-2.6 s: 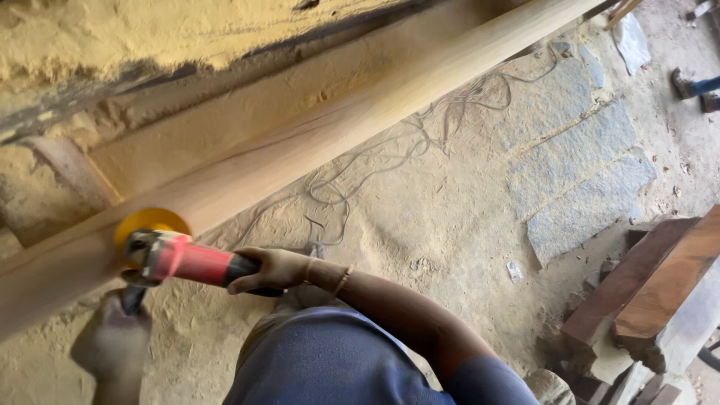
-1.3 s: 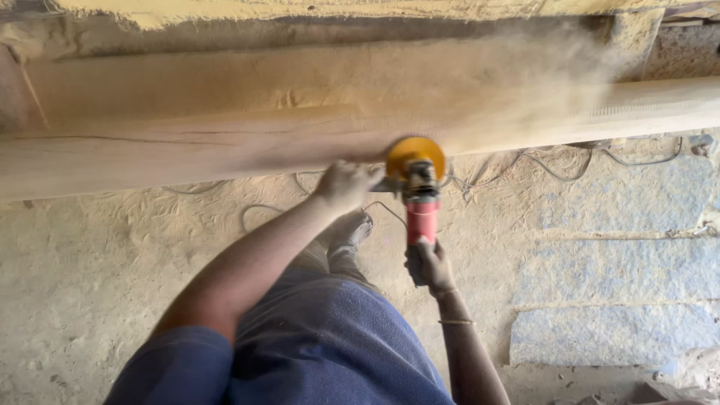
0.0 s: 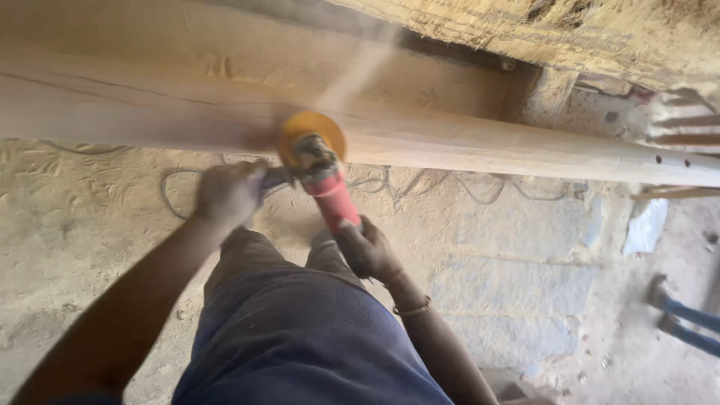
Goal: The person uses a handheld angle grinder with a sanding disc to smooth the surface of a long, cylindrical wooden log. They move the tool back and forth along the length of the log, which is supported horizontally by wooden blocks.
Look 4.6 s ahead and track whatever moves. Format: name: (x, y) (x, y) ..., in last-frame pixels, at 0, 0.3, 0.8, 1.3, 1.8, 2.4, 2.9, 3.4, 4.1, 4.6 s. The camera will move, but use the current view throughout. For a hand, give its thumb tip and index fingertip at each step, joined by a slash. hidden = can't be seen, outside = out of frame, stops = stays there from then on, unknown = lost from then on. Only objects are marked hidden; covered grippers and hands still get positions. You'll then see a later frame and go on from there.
red angle grinder with yellow sanding disc: (326, 189) (401, 201) (512, 208) (460, 206) (355, 191) (395, 174) (544, 195) (418, 149) (320, 136) (512, 181)
left hand: (260, 176)/(261, 175) (340, 178)/(342, 174) (471, 165)/(465, 171) (412, 167)/(398, 175) (286, 180)/(287, 180) (327, 158)/(320, 157) (486, 156)/(486, 154) (352, 128)/(349, 130) (231, 127)/(222, 114) (462, 135)/(460, 136)
right hand: (344, 223)/(346, 223) (416, 227)/(406, 232) (517, 231)/(489, 244) (473, 230)/(451, 245) (376, 219)/(371, 220) (429, 211)/(411, 196) (561, 222)/(531, 231) (447, 177)/(429, 179) (360, 165)/(340, 163) (524, 212)/(493, 218)

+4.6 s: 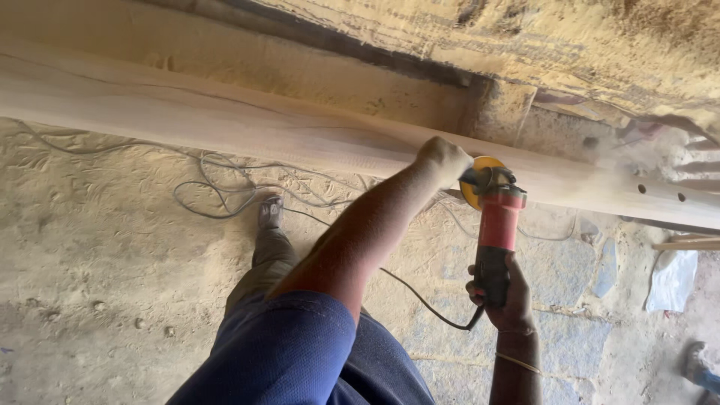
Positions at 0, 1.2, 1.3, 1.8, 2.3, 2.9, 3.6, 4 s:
red angle grinder with yellow sanding disc: (498, 218) (359, 206) (403, 212) (431, 210) (125, 167) (384, 226) (319, 193) (36, 174)
left hand: (447, 167)/(445, 168) (290, 188)/(292, 182) (340, 186)/(342, 177) (377, 172)/(377, 178) (76, 205)/(64, 193) (325, 202)/(328, 197) (250, 193)/(251, 183) outside
right hand: (509, 253)/(478, 257) (381, 241)/(370, 233) (421, 247)/(404, 248) (445, 242)/(420, 249) (167, 191)/(170, 193) (398, 261)/(388, 251) (352, 233)/(341, 215) (75, 200)/(86, 183)

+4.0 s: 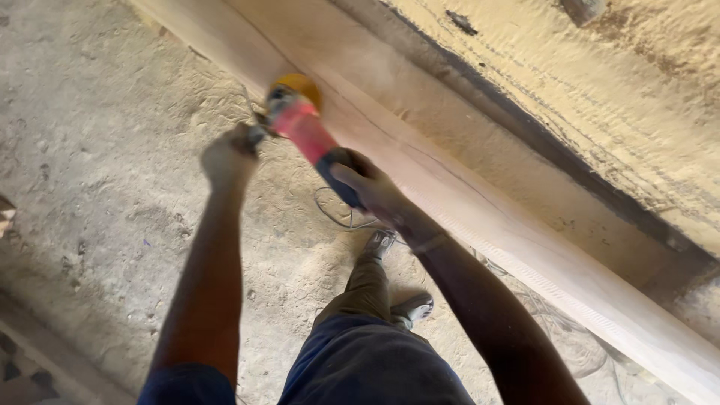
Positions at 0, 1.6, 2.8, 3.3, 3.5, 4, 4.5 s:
red angle grinder with yellow sanding disc: (306, 132) (399, 208) (545, 369) (581, 383) (535, 330) (440, 240) (568, 384)
left hand: (251, 138)/(248, 140) (351, 193)/(343, 196) (522, 308)/(530, 306) (561, 317)/(554, 319) (497, 271)/(503, 273) (396, 224)/(394, 219) (537, 316)/(535, 317)
right hand: (337, 172)/(337, 156) (409, 275)/(422, 249) (526, 389)/(514, 379) (555, 401)/(538, 393) (518, 358)/(516, 351) (457, 293)/(474, 288) outside/(539, 404)

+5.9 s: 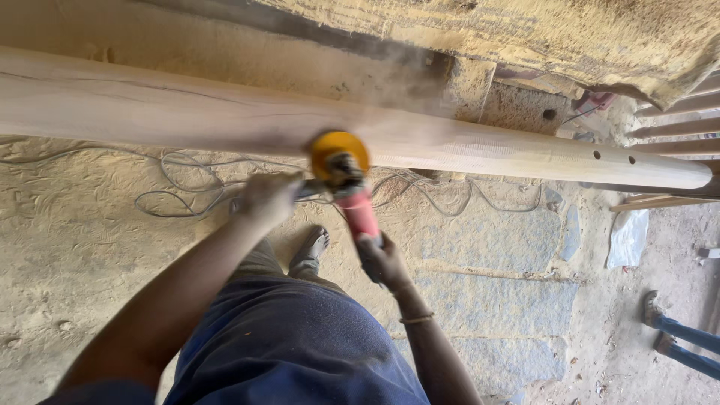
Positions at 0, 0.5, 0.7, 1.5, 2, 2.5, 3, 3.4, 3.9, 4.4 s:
red angle grinder with yellow sanding disc: (354, 204) (376, 198) (282, 177) (371, 196) (357, 171) (62, 107) (322, 150) (442, 176) (314, 179) (322, 211)
left hand: (293, 186)/(301, 179) (316, 174)/(321, 166) (223, 178)/(224, 178) (310, 160)/(316, 156) (292, 137)/(291, 138) outside (251, 126)/(246, 133) (390, 126)/(387, 129) (243, 181)/(242, 170) (263, 216)/(254, 228)
right hand: (360, 238)/(362, 236) (381, 226)/(379, 228) (304, 212)/(315, 211) (387, 233)/(377, 233) (380, 215)/(367, 209) (109, 124)/(114, 139) (352, 189)/(337, 190) (460, 217)/(431, 225) (354, 214)/(342, 216) (360, 257)/(363, 245)

